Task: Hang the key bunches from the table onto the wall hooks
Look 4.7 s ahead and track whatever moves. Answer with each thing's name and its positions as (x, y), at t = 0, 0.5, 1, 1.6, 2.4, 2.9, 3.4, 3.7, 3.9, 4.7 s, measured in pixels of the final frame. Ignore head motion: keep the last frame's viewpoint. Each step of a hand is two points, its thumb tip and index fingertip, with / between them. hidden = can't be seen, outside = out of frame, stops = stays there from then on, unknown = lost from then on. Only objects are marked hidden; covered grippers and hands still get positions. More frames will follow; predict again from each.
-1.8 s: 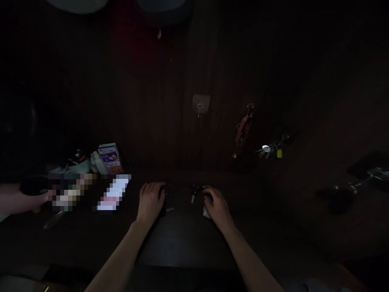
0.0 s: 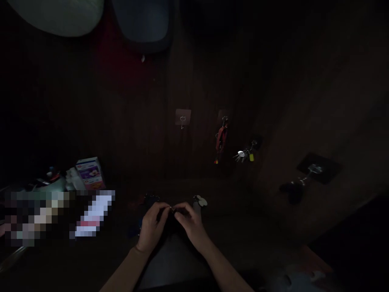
black key bunch: (171, 217) (190, 218) (258, 198) (248, 209) (238, 222) (238, 222) (234, 219) (247, 203) (265, 188) (284, 193)
left hand: (167, 209)/(169, 209) (173, 216)/(175, 213) (172, 214)/(173, 210) (174, 216)/(175, 212) (176, 216)/(179, 213) (232, 225)/(235, 222) (234, 220)/(236, 218) (252, 195)/(252, 190) (272, 183)/(275, 176) (278, 191)/(281, 192)
right hand: (174, 214)/(173, 210) (193, 213)/(195, 215) (269, 190)/(273, 194) (246, 199)/(248, 201) (241, 216)/(237, 212) (244, 223)/(241, 223) (248, 220)/(245, 222) (276, 222)/(271, 221) (285, 226)/(280, 224) (307, 236)/(298, 231)

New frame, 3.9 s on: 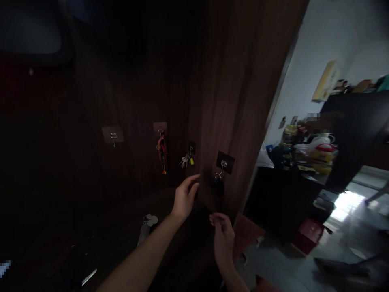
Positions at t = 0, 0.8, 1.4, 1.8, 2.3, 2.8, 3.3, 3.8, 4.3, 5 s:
black key bunch: (197, 188) (212, 188) stops
white key fob with mouse-shaped charm: (145, 230) (145, 230) (144, 227) (133, 239) (127, 247) (125, 253) (125, 254) outside outside (162, 225)
left hand: (198, 184)/(200, 177) (206, 189)/(208, 188) (143, 248)/(153, 249) (113, 267)/(127, 255) (111, 265)/(118, 249) (109, 265)/(119, 246) (116, 273)/(129, 256) (102, 261)/(109, 253) (96, 260)/(103, 256) (99, 256)/(105, 254)
right hand: (216, 217)/(214, 216) (228, 219)/(225, 217) (209, 215)/(209, 216) (177, 223)/(176, 224) (140, 251)/(132, 243) (138, 247)/(135, 243) (122, 239)/(125, 237) (109, 258)/(110, 257) (101, 270)/(106, 266) (161, 214)/(168, 203)

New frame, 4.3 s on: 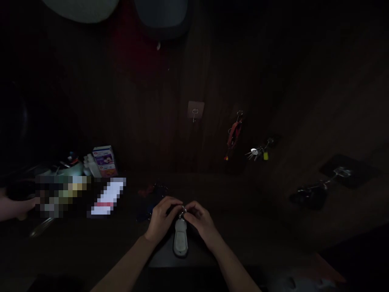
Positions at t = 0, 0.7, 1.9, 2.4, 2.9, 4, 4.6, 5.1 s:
white key fob with mouse-shaped charm: (181, 236) (232, 206) (305, 198) (297, 201) stops
dark key bunch with silver clasp: hidden hidden hidden hidden hidden (159, 194) (166, 189) (167, 189)
dark keys with reddish-brown tag: (148, 191) (148, 191) (148, 191) (148, 191) (148, 191) (152, 190) (162, 196) (163, 198)
black-headed key with blue keychain: (143, 214) (143, 214) (143, 214) (143, 214) (143, 214) (143, 214) (148, 217) (160, 215)
left hand: (180, 205)/(182, 205) (179, 204)/(181, 204) (186, 209)/(187, 212) (184, 207)/(187, 212) (183, 210)/(187, 212) (147, 199)/(150, 188) (182, 221)/(185, 206) (162, 202)/(165, 200)
right hand: (184, 214)/(185, 213) (237, 196)/(242, 189) (306, 193)/(330, 184) (289, 200)/(291, 194) (210, 199)/(205, 197) (194, 205)/(189, 203) (194, 206)/(187, 199) (194, 206)/(192, 207)

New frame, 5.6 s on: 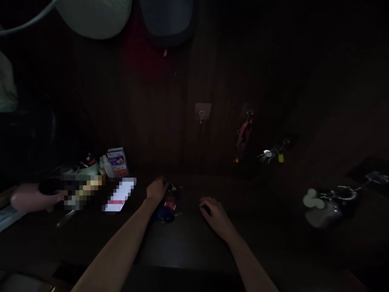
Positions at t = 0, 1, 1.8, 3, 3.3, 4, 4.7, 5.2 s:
small key ring with dark blue tag: (165, 185) (182, 170) (202, 128) (198, 131) stops
keychain with red charm: (172, 205) (172, 205) (172, 205) (172, 205) (172, 205) (172, 205) (178, 206) (194, 205)
left hand: (168, 183)/(167, 184) (181, 162)/(182, 161) (199, 121)/(201, 122) (166, 183)/(170, 181) (168, 191)/(173, 188) (168, 192)/(171, 190) (159, 184)/(160, 184) (158, 183)/(158, 184)
right hand: (202, 208)/(200, 210) (204, 207)/(201, 208) (211, 202)/(207, 204) (209, 202)/(206, 204) (208, 202)/(206, 204) (207, 202)/(204, 203) (203, 203)/(201, 203) (215, 197)/(214, 196)

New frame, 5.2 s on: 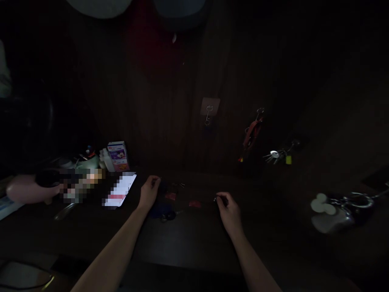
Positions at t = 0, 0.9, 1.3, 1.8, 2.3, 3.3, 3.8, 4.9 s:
dark key bunch with silver clasp: (175, 188) (191, 202) (196, 207) (192, 204) (191, 201) (209, 130) (207, 132) (206, 127)
left hand: (159, 179)/(160, 181) (192, 201)/(193, 200) (198, 219)/(202, 203) (190, 199)/(193, 196) (186, 194)/(189, 189) (162, 177)/(163, 177) (162, 176)/(164, 177) (167, 182)/(172, 179)
right hand: (218, 196)/(217, 195) (195, 208)/(191, 198) (204, 204)/(202, 206) (200, 207)/(193, 200) (198, 201)/(195, 203) (211, 123)/(210, 127) (208, 128)/(209, 129) (196, 194)/(190, 192)

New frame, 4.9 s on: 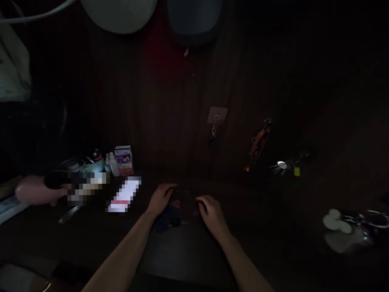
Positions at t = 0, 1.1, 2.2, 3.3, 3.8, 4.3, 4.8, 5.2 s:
dark keys with reddish-brown tag: (177, 201) (179, 201) (180, 197) (188, 204) (189, 206) (218, 187) (211, 146) (210, 149)
left hand: (172, 189)/(177, 186) (178, 196)/(179, 196) (177, 193)/(180, 191) (188, 195)/(188, 197) (184, 190)/(185, 192) (169, 181)/(170, 181) (171, 181)/(173, 186) (171, 181)/(173, 186)
right hand: (201, 203)/(195, 200) (197, 206)/(193, 207) (198, 200)/(192, 201) (193, 200)/(191, 199) (199, 197)/(198, 200) (217, 168)/(217, 172) (216, 130)/(216, 134) (211, 135)/(214, 139)

